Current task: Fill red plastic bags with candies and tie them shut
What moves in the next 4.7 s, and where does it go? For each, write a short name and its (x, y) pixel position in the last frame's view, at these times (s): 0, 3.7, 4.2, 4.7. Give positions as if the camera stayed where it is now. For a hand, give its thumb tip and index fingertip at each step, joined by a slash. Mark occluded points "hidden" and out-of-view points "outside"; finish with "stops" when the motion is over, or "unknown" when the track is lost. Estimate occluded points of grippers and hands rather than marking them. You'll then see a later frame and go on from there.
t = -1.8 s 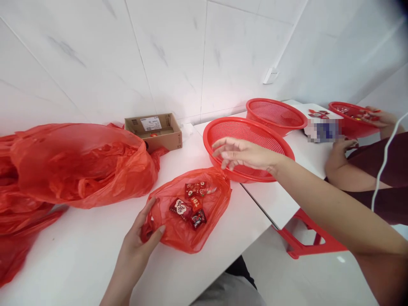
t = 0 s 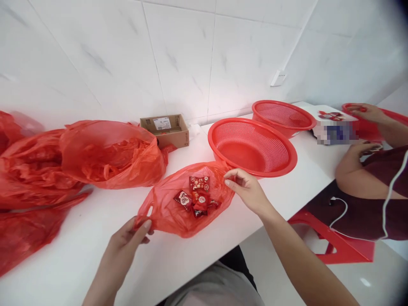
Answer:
red plastic bag: (186, 200) (157, 220) (174, 267) hidden
left hand: (151, 219)/(152, 224) (123, 190)/(121, 157) unknown

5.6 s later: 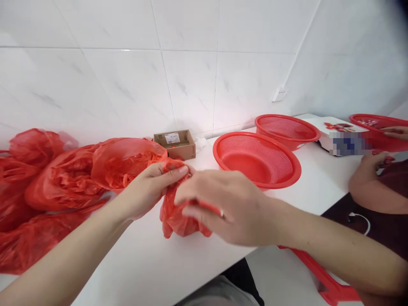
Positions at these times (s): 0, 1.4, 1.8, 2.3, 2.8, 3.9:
red plastic bag: (182, 208) (187, 217) (191, 219) (189, 222) (189, 221) (193, 221)
left hand: (189, 170)/(189, 189) (169, 197)/(176, 201) (172, 207)/(177, 205) (160, 216)/(164, 219) (155, 215)/(148, 200) (193, 210)/(192, 197)
right hand: (191, 202)/(185, 206) (197, 193)/(198, 193) (207, 195)/(208, 196) (216, 197)/(218, 205) (216, 194)/(216, 186) (200, 203)/(201, 206)

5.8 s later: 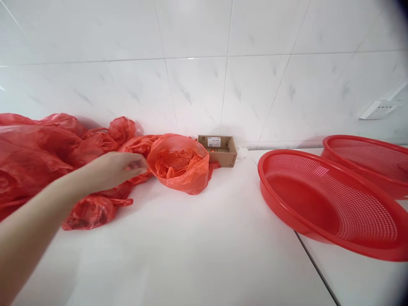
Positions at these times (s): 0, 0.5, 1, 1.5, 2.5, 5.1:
red plastic bag: hidden hidden (187, 150) (186, 149) (195, 150) (309, 249)
red mesh basket: (370, 162) (370, 162) (370, 162) (370, 162) (370, 162) (351, 141)

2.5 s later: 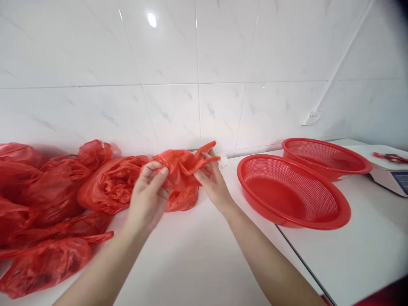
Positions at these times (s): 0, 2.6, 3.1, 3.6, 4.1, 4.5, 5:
red plastic bag: (180, 168) (286, 237) (251, 244) (213, 252) (208, 254) (207, 250) (222, 243)
red mesh basket: (326, 158) (296, 145) (280, 217) (283, 192) stops
left hand: (168, 169)/(161, 168) (290, 207)/(294, 208) unknown
right hand: (196, 168)/(197, 156) (355, 180)/(363, 172) (360, 255)/(359, 244) (330, 240)/(335, 214) (225, 252)/(222, 254) (213, 254)/(213, 257) (239, 228)/(231, 229)

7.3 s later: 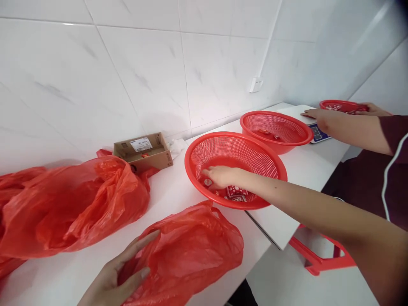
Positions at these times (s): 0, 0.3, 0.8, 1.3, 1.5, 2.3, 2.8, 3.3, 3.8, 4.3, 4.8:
red plastic bag: (188, 253) (189, 248) (182, 250) (181, 256) (180, 255) (176, 256) (176, 257) (167, 265) (173, 252) stops
red candy with round white label: (208, 182) (212, 176) (176, 249) stops
red candy with gold lettering: (217, 193) (217, 193) (219, 186) (220, 178) (220, 175) (153, 278) stops
red polka-dot candy packet: (237, 191) (237, 191) (237, 191) (237, 191) (237, 191) (235, 189) (231, 171) (179, 241) (148, 251) stops
small red and yellow candy: (240, 183) (240, 183) (240, 183) (240, 183) (240, 183) (240, 183) (240, 183) (240, 183) (222, 180) (218, 177) (162, 248)
left hand: (148, 262)/(153, 232) (155, 255)/(159, 222) (158, 249)/(158, 214) (155, 255)/(156, 218) (153, 256)/(155, 218) (151, 260)/(151, 219) (153, 258)/(153, 218) (149, 258)/(150, 218) (147, 258)/(148, 218) (147, 255)/(148, 217) (146, 255)/(145, 218)
right hand: (210, 190)/(203, 178) (215, 180)/(207, 173) (188, 203)/(177, 190) (223, 201)/(220, 201) (220, 182)/(223, 183) (235, 197)/(229, 182) (226, 178)/(229, 179) (179, 259)/(181, 239) (218, 181)/(213, 166) (218, 179)/(216, 178) (197, 179)/(188, 174)

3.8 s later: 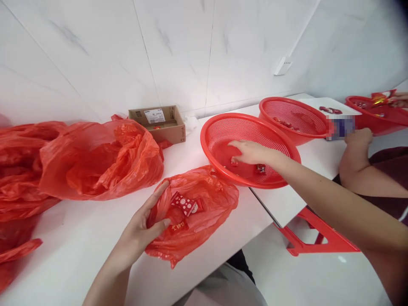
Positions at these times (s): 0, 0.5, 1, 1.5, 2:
small red and yellow candy: (235, 161) (232, 156) (184, 207) stops
right hand: (232, 160)/(228, 146) (233, 158)/(230, 157) (219, 153)/(209, 147) (234, 173)/(230, 169) (223, 160)/(217, 163)

